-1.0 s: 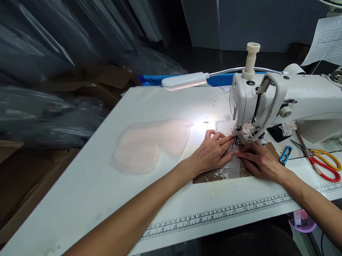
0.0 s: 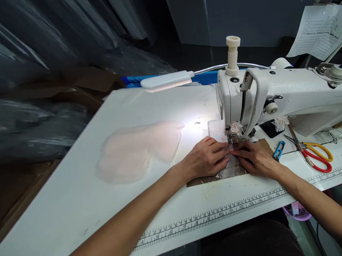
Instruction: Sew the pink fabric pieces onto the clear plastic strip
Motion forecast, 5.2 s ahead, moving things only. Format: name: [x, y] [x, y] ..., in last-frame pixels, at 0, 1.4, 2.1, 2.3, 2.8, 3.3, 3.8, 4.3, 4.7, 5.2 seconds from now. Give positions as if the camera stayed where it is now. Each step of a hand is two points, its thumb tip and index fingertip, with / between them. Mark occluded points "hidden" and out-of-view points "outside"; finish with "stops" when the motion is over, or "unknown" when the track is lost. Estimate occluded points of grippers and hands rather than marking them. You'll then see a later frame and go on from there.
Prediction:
sheer pale pink fabric piece: [228, 159] [226, 151] [229, 154] [229, 154] [228, 153] [228, 151] [228, 153] [228, 151] [227, 148] [223, 139]
left hand: [228, 156]/[229, 153] [227, 165]/[229, 163] [232, 165]/[233, 164] [230, 163]/[232, 164] [230, 163]/[232, 164] [230, 162]/[230, 164] [231, 167]/[233, 164] [228, 168]/[230, 163] [227, 166]/[230, 155] [225, 162]/[230, 149]
right hand: [238, 157]/[228, 153] [245, 139]/[241, 141] [240, 150]/[230, 148] [239, 150]/[229, 148] [239, 150]/[229, 147] [241, 145]/[230, 143] [240, 154]/[230, 153] [238, 152]/[230, 149] [237, 151]/[228, 147] [236, 152]/[226, 148]

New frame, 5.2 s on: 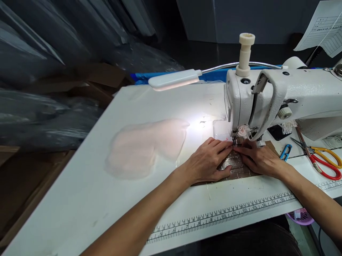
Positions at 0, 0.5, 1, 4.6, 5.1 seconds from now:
sheer pale pink fabric piece: [228, 140] [224, 131] [224, 129] hidden hidden
left hand: [230, 164]/[235, 150] [231, 160]/[233, 146] [231, 158]/[233, 144] [169, 110]/[169, 107] [126, 133]/[132, 133]
right hand: [241, 154]/[231, 149] [247, 144]/[244, 149] [249, 145]/[251, 147] unknown

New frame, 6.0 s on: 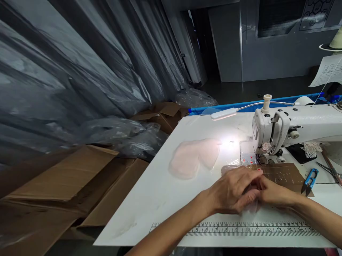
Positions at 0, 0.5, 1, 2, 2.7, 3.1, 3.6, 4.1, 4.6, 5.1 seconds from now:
sheer pale pink fabric piece: [250, 196] [255, 178] [254, 176] [257, 176] [239, 180] [247, 177] [249, 178] [250, 179] [248, 178] [254, 177]
left hand: [259, 198]/[266, 176] [247, 169]/[247, 167] [245, 157]/[236, 163] [246, 171]/[249, 166] [240, 174]/[236, 169] [244, 171]/[236, 159] [245, 170]/[235, 158] [246, 171]/[236, 159] [241, 164]/[237, 158] [257, 168]/[256, 166]
right hand: [242, 199]/[243, 196] [262, 171]/[264, 171] [263, 160]/[265, 167] [268, 165]/[277, 169] [237, 168]/[237, 172] [262, 174]/[251, 169] [266, 174]/[256, 171] [267, 175]/[257, 173] [266, 184]/[256, 182] [266, 180]/[256, 178]

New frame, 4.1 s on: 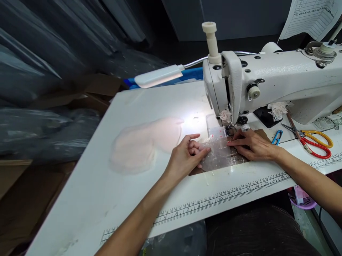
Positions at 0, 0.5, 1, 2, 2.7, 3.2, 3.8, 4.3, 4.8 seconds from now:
sheer pale pink fabric piece: [218, 154] [216, 155] [223, 151] [223, 150] [223, 151] [225, 150] [225, 149] [225, 142] [227, 144]
left hand: [212, 148]/[201, 137] [205, 142]/[201, 136] [225, 142]/[226, 139] [224, 142]/[226, 134] [224, 142]/[227, 134] [225, 143]/[226, 143] [224, 147]/[226, 140] [222, 142]/[223, 133] [225, 155]/[227, 152]
right hand: [236, 147]/[225, 147] [236, 155]/[226, 156] [235, 152]/[226, 152] [234, 149]/[225, 146] [235, 148]/[226, 147] [236, 148]/[226, 147] [235, 147]/[225, 145] [240, 139]/[230, 138] [239, 139]/[230, 137]

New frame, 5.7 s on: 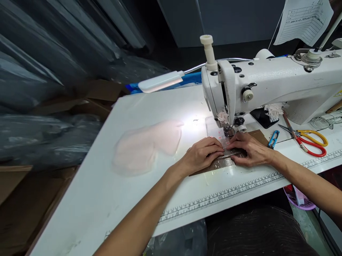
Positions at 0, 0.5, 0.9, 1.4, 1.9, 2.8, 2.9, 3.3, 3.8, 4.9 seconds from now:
sheer pale pink fabric piece: [224, 146] [225, 147] [226, 145] [226, 143] [222, 143] [214, 129] [214, 128] [209, 123] [206, 120] [204, 112]
left hand: [222, 151]/[224, 153] [226, 153]/[227, 150] [225, 153]/[225, 154] [225, 154]/[227, 155] [223, 159]/[225, 154] [222, 151]/[224, 140] [222, 151]/[224, 140] [223, 150]/[224, 137] [224, 149]/[222, 137] [205, 107]/[206, 107]
right hand: [231, 157]/[225, 150] [229, 151]/[229, 153] [235, 141]/[227, 139] [235, 145]/[226, 145] [235, 147]/[225, 145] [232, 144]/[222, 141] [232, 145]/[222, 141] [236, 140]/[229, 141] [237, 127]/[241, 137] [236, 136]/[233, 135]

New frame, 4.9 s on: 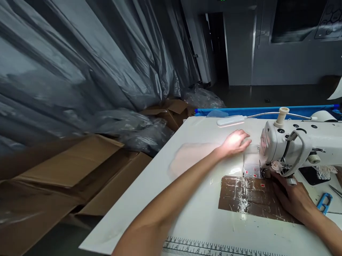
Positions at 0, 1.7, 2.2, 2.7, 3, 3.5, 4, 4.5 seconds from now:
sheer pale pink fabric piece: hidden hidden [188, 162] [220, 180] [265, 231] [258, 195] [258, 194] [255, 192]
left hand: [250, 141]/[249, 141] [211, 137]/[210, 135] [189, 148]/[191, 149] [224, 178]/[226, 181] [260, 230]/[268, 238] [254, 174]/[247, 176] [246, 167]/[236, 172] [248, 183]/[248, 174]

